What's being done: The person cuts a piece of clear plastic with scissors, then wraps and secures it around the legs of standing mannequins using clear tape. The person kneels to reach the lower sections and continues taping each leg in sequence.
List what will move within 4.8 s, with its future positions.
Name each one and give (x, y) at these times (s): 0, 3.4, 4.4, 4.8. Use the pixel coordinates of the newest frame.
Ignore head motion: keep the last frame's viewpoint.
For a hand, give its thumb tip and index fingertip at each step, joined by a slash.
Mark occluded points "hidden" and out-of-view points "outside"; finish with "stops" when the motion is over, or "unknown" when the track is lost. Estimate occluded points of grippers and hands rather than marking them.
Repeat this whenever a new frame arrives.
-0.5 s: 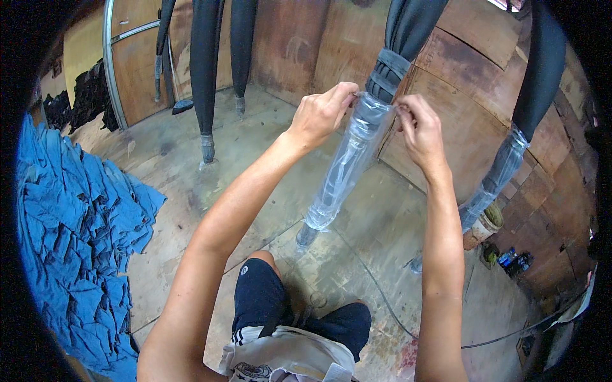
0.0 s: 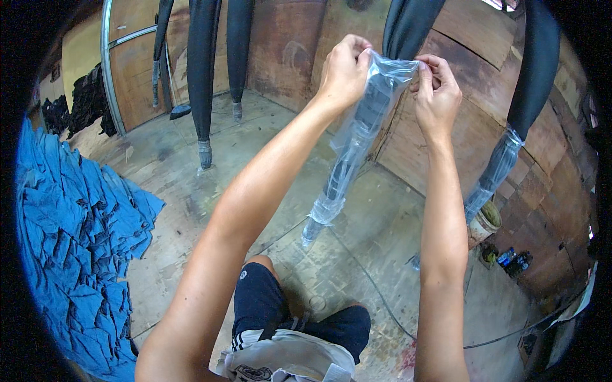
roll of clear tape: hidden (354, 242) (425, 140) (442, 138)
clear plastic sleeve: (361, 137) (344, 172) (356, 145) (360, 144)
long dark fabric leg with bound end: (385, 78) (353, 144) (381, 94) (384, 92)
left hand: (368, 50)/(365, 47) (408, 73)/(399, 72) (407, 83)/(395, 81) (415, 87)/(399, 82)
right hand: (422, 66)/(420, 61) (366, 246)/(359, 245) (451, 154)/(440, 138) (451, 151)/(452, 142)

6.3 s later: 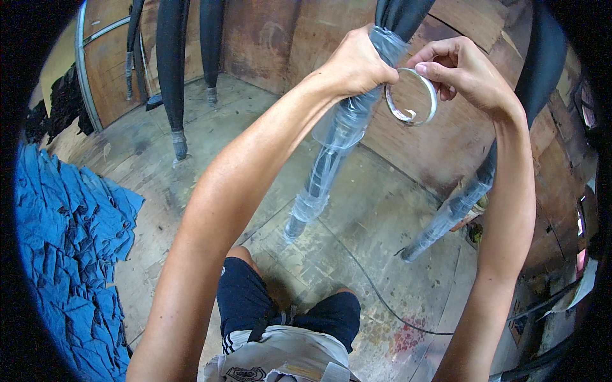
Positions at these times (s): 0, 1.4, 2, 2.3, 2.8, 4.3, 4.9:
roll of clear tape: (411, 96) (420, 79) (414, 53) (408, 49) (416, 62) (374, 29) (373, 31)
clear plastic sleeve: (343, 129) (342, 128) (348, 129) (347, 129) (341, 125) (379, 150) (370, 135)
long dark fabric leg with bound end: (370, 72) (373, 65) (377, 67) (375, 65) (374, 61) (410, 61) (392, 57)
left hand: (393, 75)/(387, 60) (416, 82)/(395, 63) (414, 54)/(403, 54) (399, 44)/(398, 50) (395, 41)/(380, 48) (430, 65)/(408, 60) (416, 61)/(402, 56)
right hand: (417, 71)/(413, 72) (427, 83)/(426, 90) (419, 48)/(420, 61) (417, 47)/(418, 60) (422, 59)/(417, 71) outside (342, 13)/(373, 27)

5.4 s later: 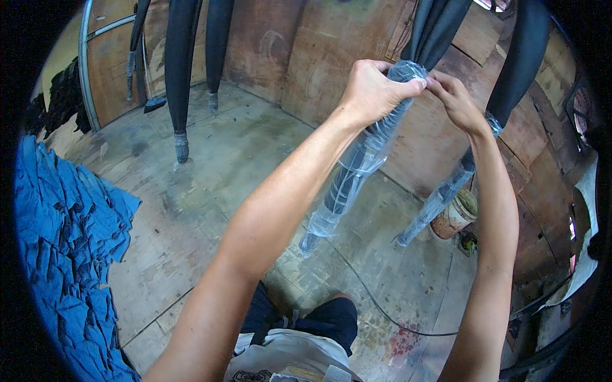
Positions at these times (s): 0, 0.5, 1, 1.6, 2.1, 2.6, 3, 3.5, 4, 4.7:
roll of clear tape: (429, 82) (415, 72) (355, 51) (341, 32) (418, 84) (356, 68) (352, 39) (385, 47) (452, 98) (335, 23)
clear plastic sleeve: (364, 153) (345, 140) (349, 136) (342, 152) (350, 146) (370, 147) (362, 148) (371, 173) (376, 159) (351, 143)
long dark fabric leg with bound end: (396, 97) (377, 83) (378, 80) (380, 83) (381, 85) (400, 88) (394, 85) (414, 83) (404, 95) (382, 70)
left hand: (423, 86)/(408, 86) (402, 76)/(390, 72) (372, 36)/(387, 68) (390, 35)/(379, 50) (399, 95)/(397, 90) (394, 43)/(416, 81) (389, 41)/(390, 68) (429, 80)/(400, 52) (425, 104)/(416, 104) (369, 22)/(384, 56)
right hand: (425, 80)/(424, 91) (423, 72)/(419, 83) (385, 54)/(378, 56) outside (429, 86)/(431, 106) (394, 65)/(390, 56) (458, 27)/(455, 14) (347, 18)/(372, 40) (458, 94)/(458, 113) (452, 18)/(449, 14)

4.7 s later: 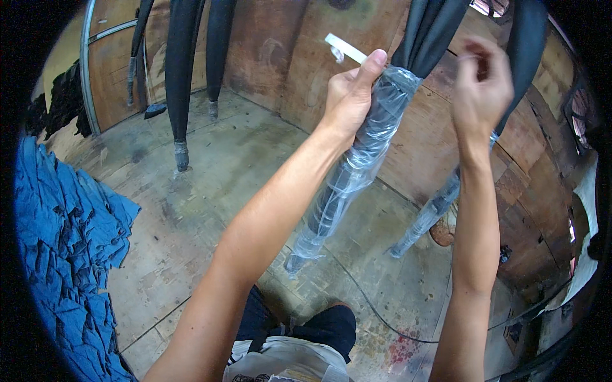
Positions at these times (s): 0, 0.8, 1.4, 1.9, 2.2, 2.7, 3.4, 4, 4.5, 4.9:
roll of clear tape: (348, 51) (439, 128) (427, 122) (422, 218) (396, 188) (336, 230) (346, 237) (330, 251) (314, 262) (320, 252)
clear plastic sleeve: (358, 162) (376, 195) (360, 174) (322, 151) (347, 156) (345, 162) (358, 163) (352, 170) (341, 169) (340, 174)
long dark fabric leg with bound end: (390, 98) (422, 122) (399, 112) (352, 92) (371, 115) (377, 133) (377, 133) (377, 133) (365, 131) (364, 132)
left hand: (381, 53)/(391, 83) (432, 141)/(414, 110) (427, 110)/(411, 112) (349, 141)/(339, 124) (351, 180)/(346, 167) (303, 227)/(301, 223) (310, 219)/(310, 223) (299, 232)/(297, 234) (315, 248)/(309, 233) (298, 258)/(306, 235)
right hand: (457, 50)/(453, 46) (442, 129)/(454, 146) (431, 123)/(426, 136) (437, 214)/(422, 222) (387, 190)/(386, 184) (335, 222)/(337, 217) (341, 228)/(347, 224) (319, 250)/(324, 246) (308, 261)/(312, 256) (308, 251)/(313, 247)

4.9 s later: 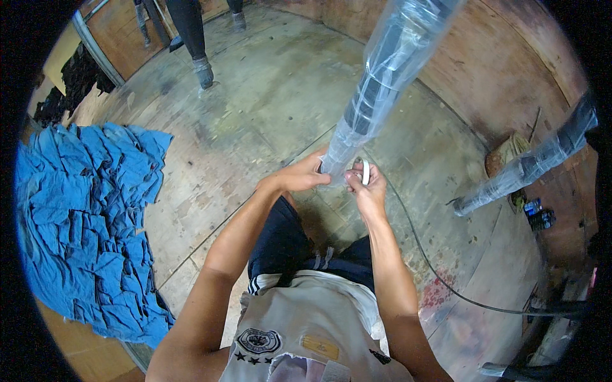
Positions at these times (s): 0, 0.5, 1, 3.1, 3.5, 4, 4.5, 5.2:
roll of clear tape: (362, 174) (364, 186) (404, 206) (453, 107) (429, 67) (435, 91) (368, 34) hidden
clear plastic sleeve: (389, 74) (397, 77) (385, 77) (385, 77) (404, 33) (399, 36) (409, 44) (459, 63)
long dark fabric leg with bound end: (421, 14) (438, 12) (418, 16) (418, 16) outside outside outside (495, 10)
left hand: (331, 182)/(345, 151) (326, 183)/(331, 157) (381, 214)/(392, 187) (359, 68)/(355, 64) (410, 60)/(380, 29) (417, 83)/(408, 79) (423, 86)/(418, 74) (464, 106)/(445, 111)
right hand: (347, 172)/(354, 166) (350, 185)/(356, 180) (387, 227)/(389, 204) (438, 111)/(447, 118) (416, 71)/(423, 81) (443, 91)/(441, 89) (397, 49)/(387, 32) (364, 40)/(378, 41)

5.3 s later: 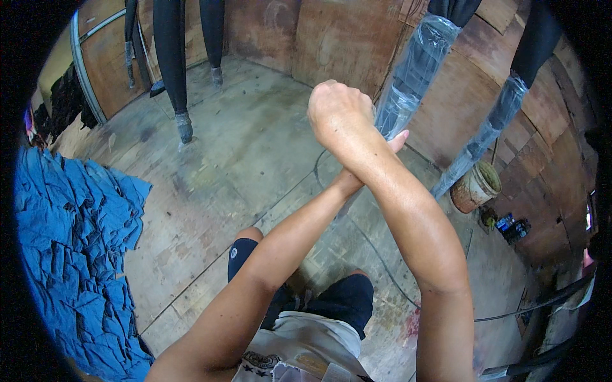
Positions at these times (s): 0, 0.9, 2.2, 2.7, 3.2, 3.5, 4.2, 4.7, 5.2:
roll of clear tape: hidden (318, 103) (333, 101) (303, 104) (383, 150) (340, 106) (325, 143) (378, 155) (397, 157)
clear plastic sleeve: (397, 110) (356, 97) (364, 100) (371, 60) (354, 96) (366, 105) (388, 85) (363, 105) (353, 121)
long dark fabric leg with bound end: (426, 53) (385, 30) (392, 33) (384, 29) (383, 31) (396, 35) (407, 38) (394, 34) (389, 41)
left hand: (406, 139)/(389, 145) (333, 93)/(367, 117) (359, 136)/(361, 141) (337, 112)/(331, 113) (353, 148)/(346, 133) (363, 136)/(366, 140) (366, 152)/(345, 131) (363, 149)/(355, 119) (363, 149)/(350, 127)
right hand: (320, 109)/(328, 108) (359, 114)/(347, 99) (360, 115)/(350, 105) (308, 84)/(317, 78) (374, 160)/(376, 155) (366, 125)/(357, 109) (304, 114)/(337, 127) (367, 149)/(375, 157) (402, 166)/(401, 164)

